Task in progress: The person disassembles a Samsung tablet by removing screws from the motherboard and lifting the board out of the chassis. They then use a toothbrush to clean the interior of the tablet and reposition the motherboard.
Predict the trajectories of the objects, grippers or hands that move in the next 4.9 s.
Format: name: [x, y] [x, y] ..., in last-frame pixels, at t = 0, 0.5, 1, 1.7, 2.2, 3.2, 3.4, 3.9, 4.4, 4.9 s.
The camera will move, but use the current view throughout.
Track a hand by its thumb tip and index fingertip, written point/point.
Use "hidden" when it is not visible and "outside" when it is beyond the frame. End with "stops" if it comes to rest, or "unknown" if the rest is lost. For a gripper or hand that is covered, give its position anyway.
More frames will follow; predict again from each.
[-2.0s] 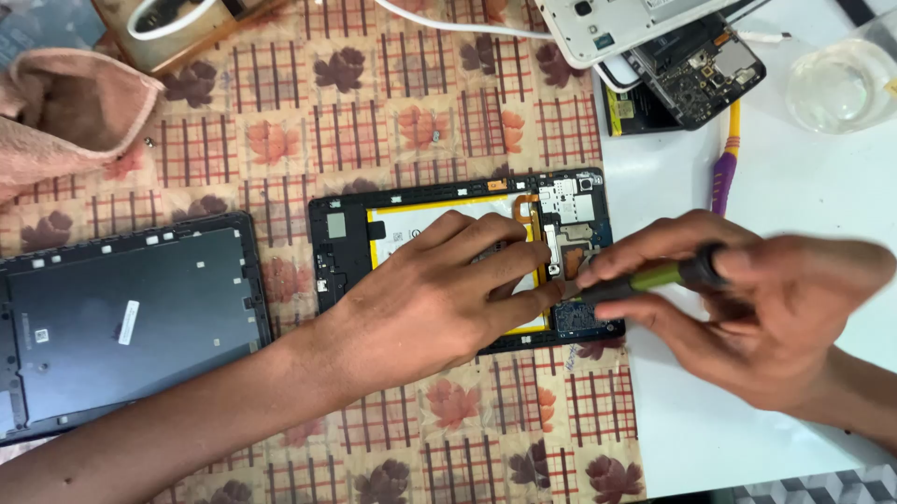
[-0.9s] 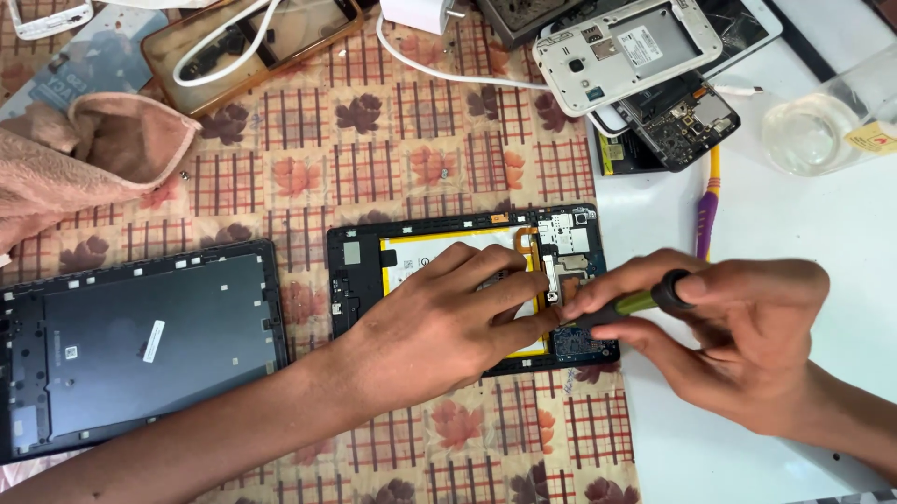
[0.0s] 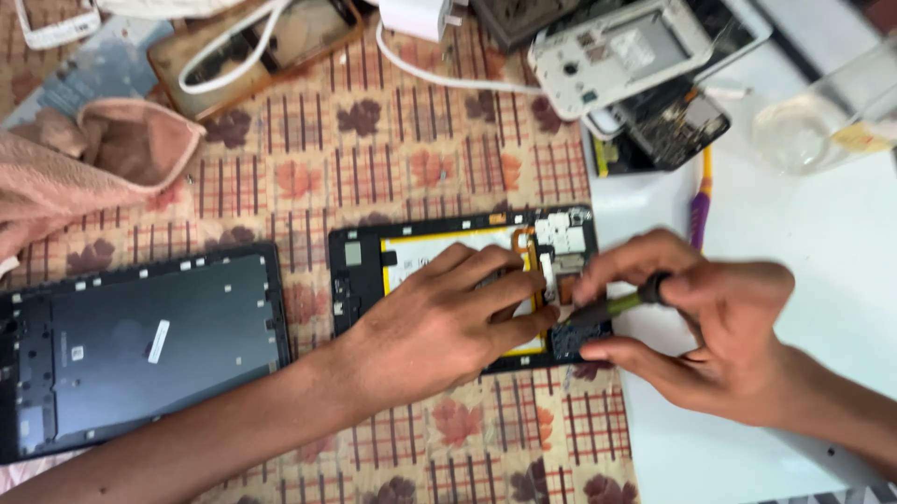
green and black screwdriver: [617, 305] [623, 307] [625, 304] [658, 303] [670, 305] [656, 315] [670, 323] [657, 322] [685, 308] [676, 315]
left hand: [502, 341]/[545, 320] [501, 341]/[539, 322] [505, 332]/[545, 316] [552, 367]/[539, 345] [413, 178]/[446, 181] [448, 200]/[477, 204] [494, 302]/[538, 304] [548, 412]/[578, 371] [550, 417]/[575, 370] [574, 462]/[599, 424]
right hand: [598, 347]/[671, 290] [627, 329]/[669, 284] [609, 342]/[685, 284] [652, 317]/[738, 249] [652, 326]/[726, 249] [663, 340]/[689, 267] [691, 360]/[722, 297] [674, 366]/[690, 309] [652, 330]/[680, 234] [653, 364]/[724, 283]

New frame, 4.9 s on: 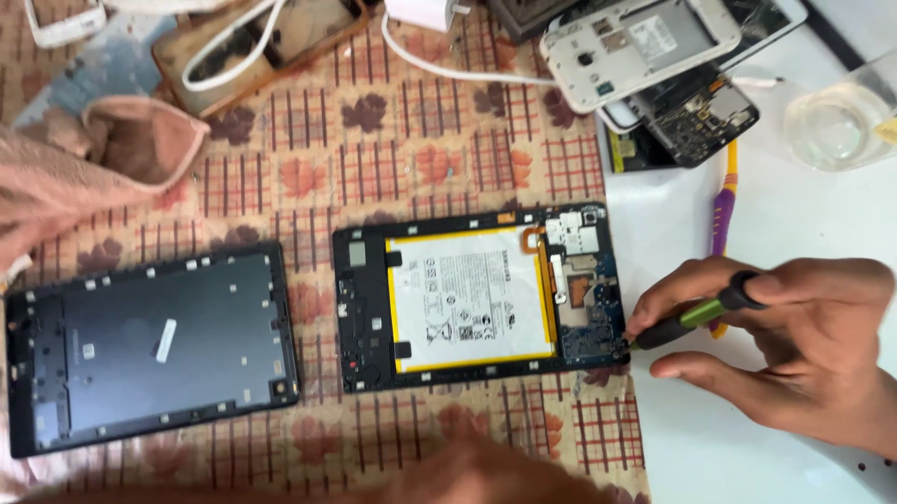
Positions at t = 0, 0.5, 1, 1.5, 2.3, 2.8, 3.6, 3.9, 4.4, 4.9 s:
green and black screwdriver: [692, 318] [690, 316] [699, 310] [691, 306] [700, 324] [709, 337] [708, 333] [720, 335] stops
left hand: [582, 465]/[609, 427] [542, 418]/[555, 380] [516, 387]/[520, 354] [519, 388]/[516, 359] [570, 414]/[551, 387] [556, 410]/[553, 396] [530, 368]/[578, 358] [546, 373]/[591, 348] [557, 387]/[583, 367] [554, 391]/[583, 368]
right hand: [667, 367]/[745, 286] [665, 363]/[739, 283] [667, 355]/[739, 279] [659, 348]/[734, 263] [669, 354]/[768, 281] [703, 366]/[758, 290] [708, 374]/[744, 302] [700, 375]/[768, 286] [696, 367]/[771, 278] [687, 380]/[727, 292]

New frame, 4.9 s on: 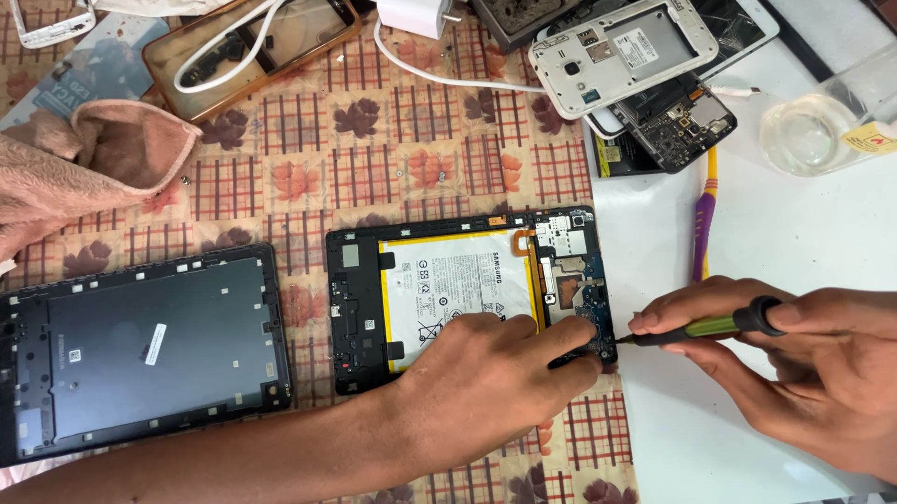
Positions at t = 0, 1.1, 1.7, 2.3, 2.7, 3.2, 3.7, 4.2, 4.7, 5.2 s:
green and black screwdriver: [698, 329] [708, 335] [694, 343] [741, 339] [764, 320] [809, 292] [776, 281] [749, 275] [746, 271] [667, 226]
left hand: [543, 392]/[571, 368] [563, 368]/[585, 349] [549, 372]/[576, 351] [548, 365]/[589, 348] [568, 351]/[576, 349] [594, 324]/[558, 348] [399, 160]/[424, 144] [362, 161]/[396, 159] [390, 152]/[430, 151] [535, 430]/[566, 327]
right hand: [672, 378]/[708, 292] [693, 376]/[730, 291] [677, 361]/[722, 297] [722, 366]/[710, 319] [744, 346]/[731, 305] [775, 308]/[783, 275] [739, 302]/[736, 263] [716, 303]/[714, 269] [717, 303]/[709, 267] [663, 250]/[756, 166]

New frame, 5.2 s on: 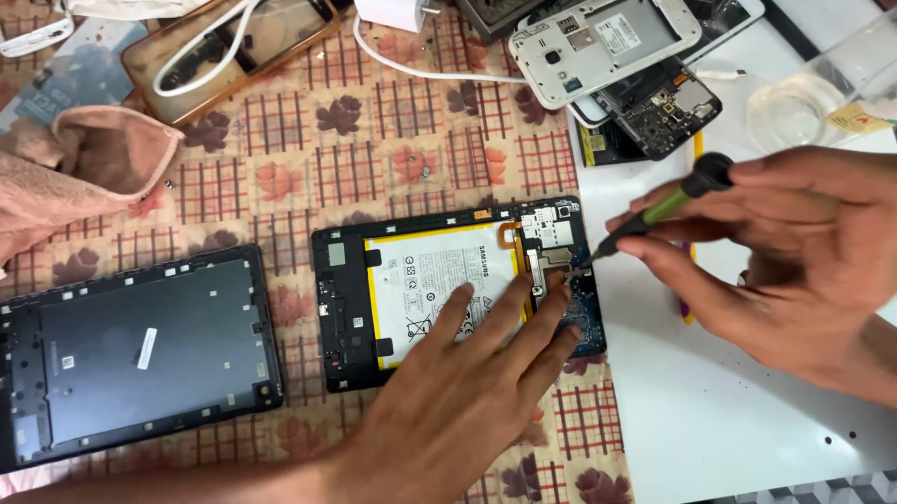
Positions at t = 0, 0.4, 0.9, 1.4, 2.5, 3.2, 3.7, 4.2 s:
green and black screwdriver: [655, 214] [691, 145] [681, 157] [688, 154] [691, 154] [652, 171] [656, 155] [668, 145]
left hand: [532, 421]/[559, 318] [556, 408]/[564, 344] [529, 394]/[531, 218] [543, 398]/[539, 216] [548, 401]/[542, 219] [553, 396]/[574, 276] [552, 398]/[578, 279] [563, 401]/[580, 279]
right hand: [653, 238]/[741, 150] [682, 166]/[785, 81] [671, 180]/[780, 98] [683, 173]/[790, 75] [681, 170]/[782, 84] [652, 200]/[707, 138] [652, 189]/[712, 112] [665, 168]/[743, 62]

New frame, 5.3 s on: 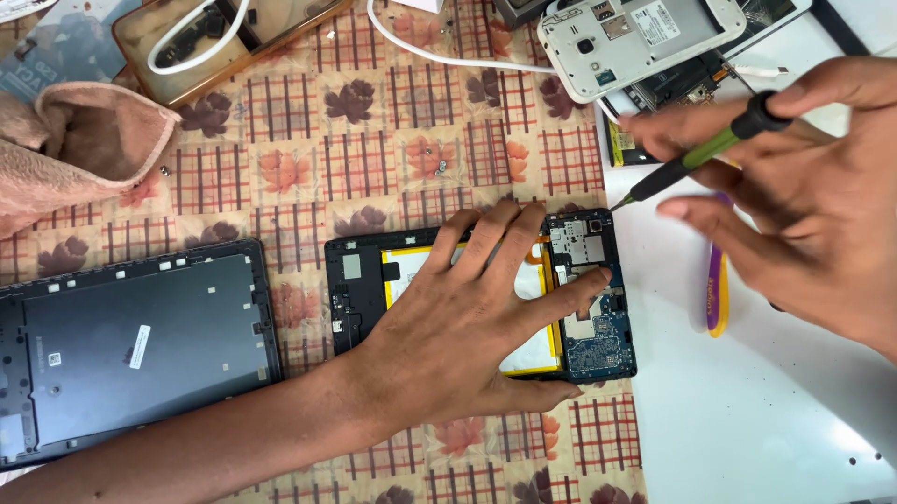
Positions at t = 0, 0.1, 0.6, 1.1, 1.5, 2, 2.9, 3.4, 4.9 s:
green and black screwdriver: [694, 160] [696, 153] [688, 146] [691, 149] [689, 165] [692, 157] [703, 150] [726, 189] [697, 165]
left hand: [576, 403]/[597, 281] [575, 406]/[597, 281] [565, 402]/[590, 278] [570, 403]/[593, 279] [571, 401]/[594, 281] [564, 395]/[592, 279] [572, 399]/[593, 280] [584, 326]/[570, 244] [353, 181]/[388, 158]
right hand: [700, 202]/[760, 108] [691, 191]/[776, 94] [672, 192]/[768, 90] [696, 171]/[751, 81] [692, 196]/[756, 116] [685, 180]/[784, 98] [694, 180]/[795, 92] [696, 223]/[689, 186] [680, 187]/[807, 87]

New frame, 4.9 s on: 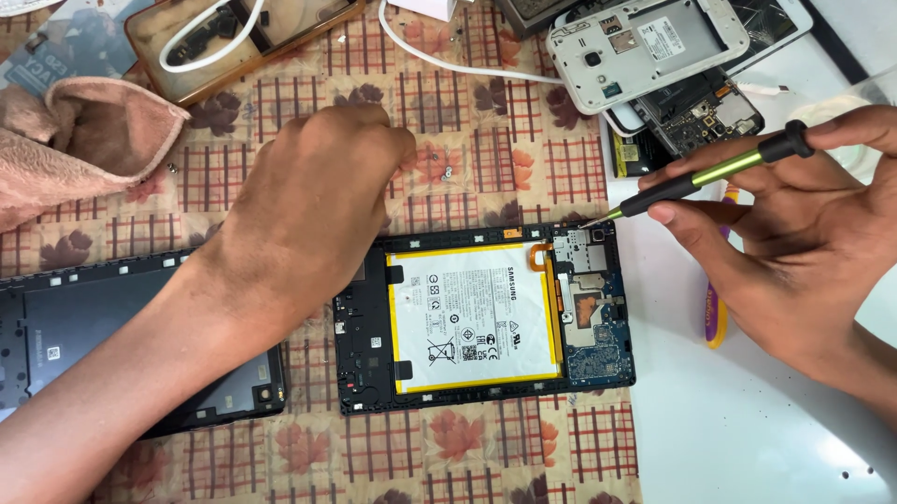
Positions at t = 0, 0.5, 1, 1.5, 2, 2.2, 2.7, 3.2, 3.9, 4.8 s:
green and black screwdriver: [701, 178] [701, 177] [653, 179] [663, 177] [663, 183] [662, 180] [664, 177] [656, 175] [647, 175] [650, 181]
left hand: [359, 183]/[395, 161] [354, 181]/[390, 167] [587, 433]/[606, 349] [593, 439]/[608, 348] [587, 423]/[599, 350] [589, 423]/[601, 351] [594, 422]/[603, 351] [590, 422]/[600, 349] [607, 442]/[588, 288] [593, 431]/[580, 290]
right hand: [683, 198]/[811, 105] [685, 204]/[806, 126] [655, 208]/[725, 143] [670, 207]/[731, 141] [641, 208]/[751, 129] [660, 205]/[724, 137] [649, 210]/[751, 132] [652, 208]/[719, 136] [656, 224]/[712, 149] [650, 208]/[709, 135]

